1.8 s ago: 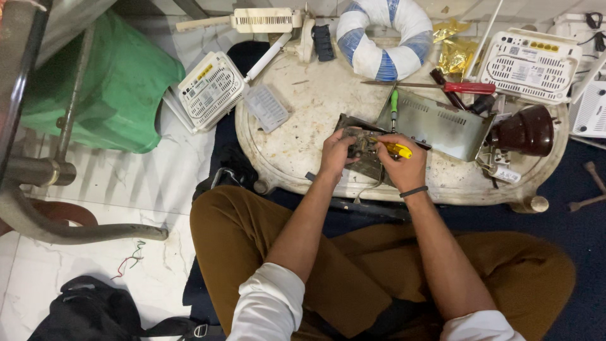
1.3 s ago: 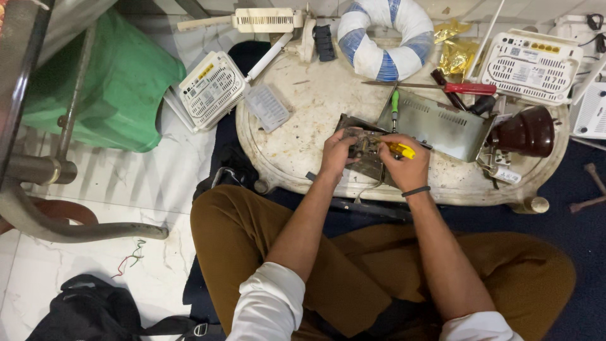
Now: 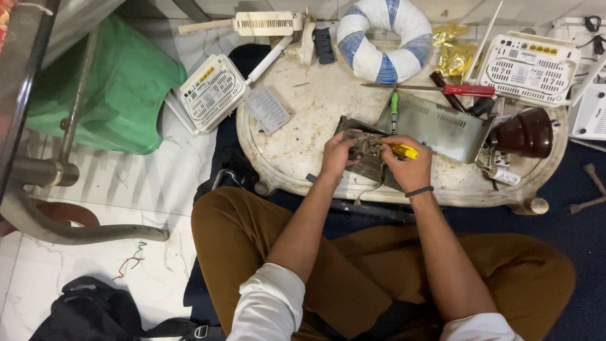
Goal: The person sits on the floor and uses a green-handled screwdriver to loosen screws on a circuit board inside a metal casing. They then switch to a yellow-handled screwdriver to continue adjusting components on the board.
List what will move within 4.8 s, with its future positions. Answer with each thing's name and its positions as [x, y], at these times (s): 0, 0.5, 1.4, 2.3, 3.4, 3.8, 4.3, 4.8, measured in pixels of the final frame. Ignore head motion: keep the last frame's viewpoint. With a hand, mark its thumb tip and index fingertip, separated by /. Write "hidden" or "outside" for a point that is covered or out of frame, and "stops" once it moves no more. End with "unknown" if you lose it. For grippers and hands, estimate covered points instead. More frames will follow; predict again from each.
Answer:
yellow-handled screwdriver: [400, 150] [398, 150] [395, 156] [388, 161] [413, 141] [380, 156] [399, 145] [395, 146]
left hand: [354, 140]/[360, 134] [353, 140]/[359, 133] [353, 140]/[358, 133] [352, 139]/[357, 132] [347, 124]/[352, 125] [342, 119]/[359, 125] [353, 125]/[358, 137] [350, 124]/[353, 138]
right hand: [384, 147]/[384, 139] [383, 147]/[385, 141] [381, 154]/[381, 149] [376, 161]/[376, 155] [400, 137]/[398, 139] [368, 157]/[375, 134] [383, 144]/[389, 148] [379, 146]/[384, 153]

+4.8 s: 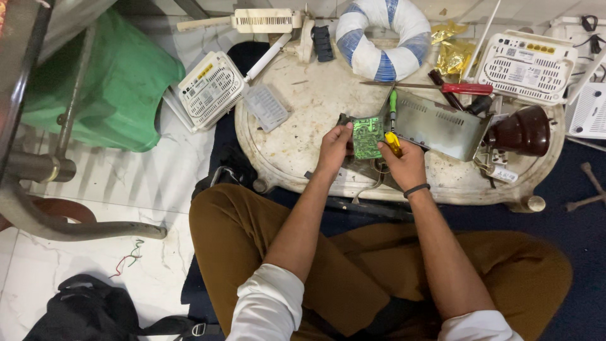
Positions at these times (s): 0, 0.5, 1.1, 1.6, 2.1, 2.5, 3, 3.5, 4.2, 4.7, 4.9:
yellow-handled screwdriver: [394, 145] [395, 145] [420, 150] [405, 151] [399, 156] [398, 156] [398, 157] [401, 154] [404, 151] stops
left hand: [350, 124]/[353, 138] [351, 127]/[358, 132] [353, 129]/[356, 135] [353, 130]/[358, 133] [353, 130]/[359, 132] [354, 130]/[359, 133] [356, 130]/[360, 134] [357, 130]/[361, 136] [363, 134]/[368, 132] stops
right hand: [379, 145]/[384, 153] [382, 144]/[384, 151] [427, 132]/[398, 131] [390, 139]/[384, 137] [381, 146]/[378, 141] [380, 146]/[378, 139] stops

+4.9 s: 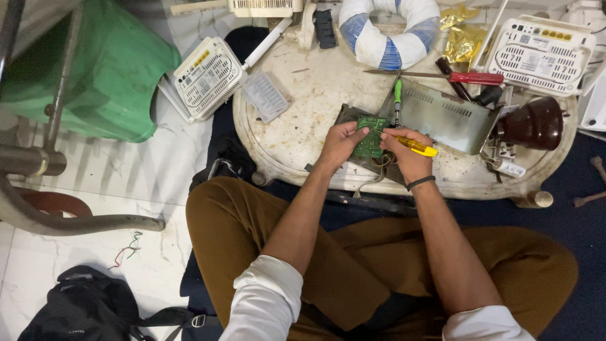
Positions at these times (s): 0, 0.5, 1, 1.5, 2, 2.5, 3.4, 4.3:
yellow-handled screwdriver: [411, 144] [407, 146] [409, 144] [407, 146] [411, 143] [408, 144] [395, 141] [388, 145]
green and brown circuit board: [370, 136] [369, 137] [371, 136] [371, 135] [371, 134] [371, 135] [350, 141] [353, 138]
left hand: [367, 130]/[373, 129] [366, 130]/[372, 131] [367, 129]/[373, 128] [367, 129]/[373, 128] [369, 126]/[373, 130] [368, 128]/[373, 129] [332, 128]/[338, 133] [336, 114]/[366, 112]
right hand: [385, 138]/[385, 132] [383, 139]/[383, 134] [384, 136]/[385, 131] [383, 136]/[383, 132] [387, 133]/[389, 131] [384, 135]/[384, 132] [382, 137]/[373, 141] [369, 150]/[375, 141]

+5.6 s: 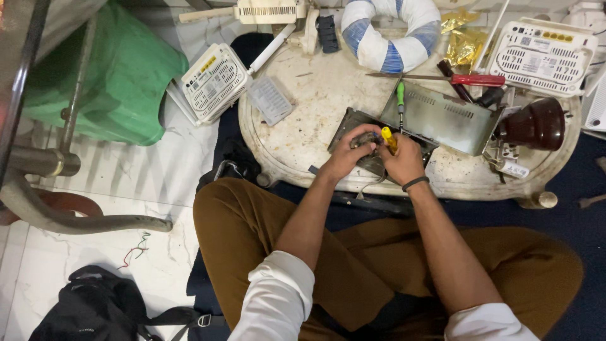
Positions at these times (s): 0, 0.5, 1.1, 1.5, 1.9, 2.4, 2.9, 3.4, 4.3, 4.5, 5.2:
yellow-handled screwdriver: [390, 141] [388, 139] [394, 140] [396, 137] [399, 136] [397, 141] [406, 139] [406, 139] [395, 144] [394, 143] [387, 140]
left hand: [374, 147]/[380, 135] [374, 146]/[380, 132] [370, 143]/[379, 127] [365, 133]/[373, 121] [363, 129]/[370, 121] [343, 115]/[370, 123] [371, 140]/[379, 134] [376, 159]/[378, 126] [359, 141]/[367, 143] [366, 139]/[373, 142] [377, 139]/[375, 144]

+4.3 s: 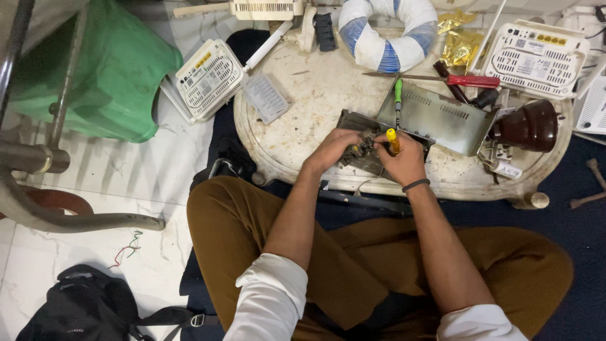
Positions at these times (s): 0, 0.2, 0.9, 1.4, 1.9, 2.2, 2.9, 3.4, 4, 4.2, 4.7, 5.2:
yellow-handled screwdriver: [393, 144] [392, 143] [385, 140] [382, 140] [383, 139] [387, 137] [389, 136] [392, 133] [397, 133] [401, 129] [400, 131] [406, 134]
green and brown circuit board: [362, 147] [362, 147] [366, 147] [367, 147] [367, 147] [364, 145] [362, 148] [363, 149] [364, 148] [365, 144] [368, 127] [367, 124]
left hand: [357, 141]/[365, 143] [364, 139]/[371, 142] [375, 139]/[373, 144] [374, 140]/[370, 145] [374, 138]/[372, 141] [374, 134]/[368, 141] [368, 133]/[365, 131] [369, 132]/[367, 127] [371, 125]/[371, 125] [365, 119]/[369, 120] [369, 131]/[370, 126] [368, 125]/[366, 114]
right hand: [377, 146]/[378, 140] [376, 147]/[380, 138] [377, 147]/[385, 140] [378, 147]/[381, 139] [377, 147]/[382, 140] [380, 144]/[385, 138] [380, 146]/[381, 138] [380, 145]/[383, 140] [384, 142]/[386, 136] stops

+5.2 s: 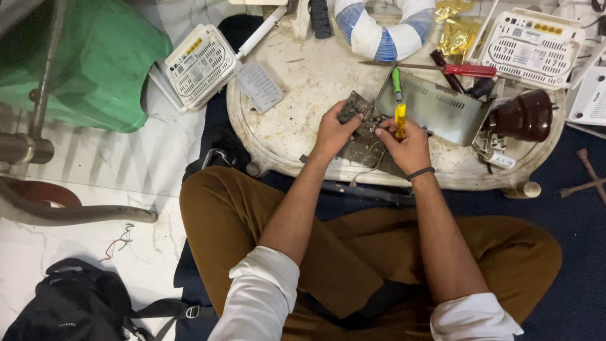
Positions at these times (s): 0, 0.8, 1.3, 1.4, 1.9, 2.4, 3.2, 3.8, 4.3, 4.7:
yellow-handled screwdriver: [400, 124] [386, 133] [393, 127] [391, 125] [389, 126] [388, 129] [384, 126] [384, 132] [384, 130] [387, 128]
green and brown circuit board: [361, 114] [360, 114] [365, 125] [366, 128] [364, 138] stops
left hand: [361, 116]/[359, 104] [356, 114]/[349, 103] [355, 119]/[348, 101] [366, 121]/[366, 110] [370, 131]/[368, 130] [371, 131]/[370, 129] [371, 131]/[372, 128] [368, 134]/[367, 132] [372, 138]/[370, 136] [371, 137]/[371, 136]
right hand: [379, 131]/[384, 127] [378, 144]/[381, 141] [378, 139]/[378, 128] [378, 135]/[380, 123] [379, 129]/[380, 123] [380, 132]/[383, 126] [378, 134]/[381, 128] [380, 135]/[383, 128] stops

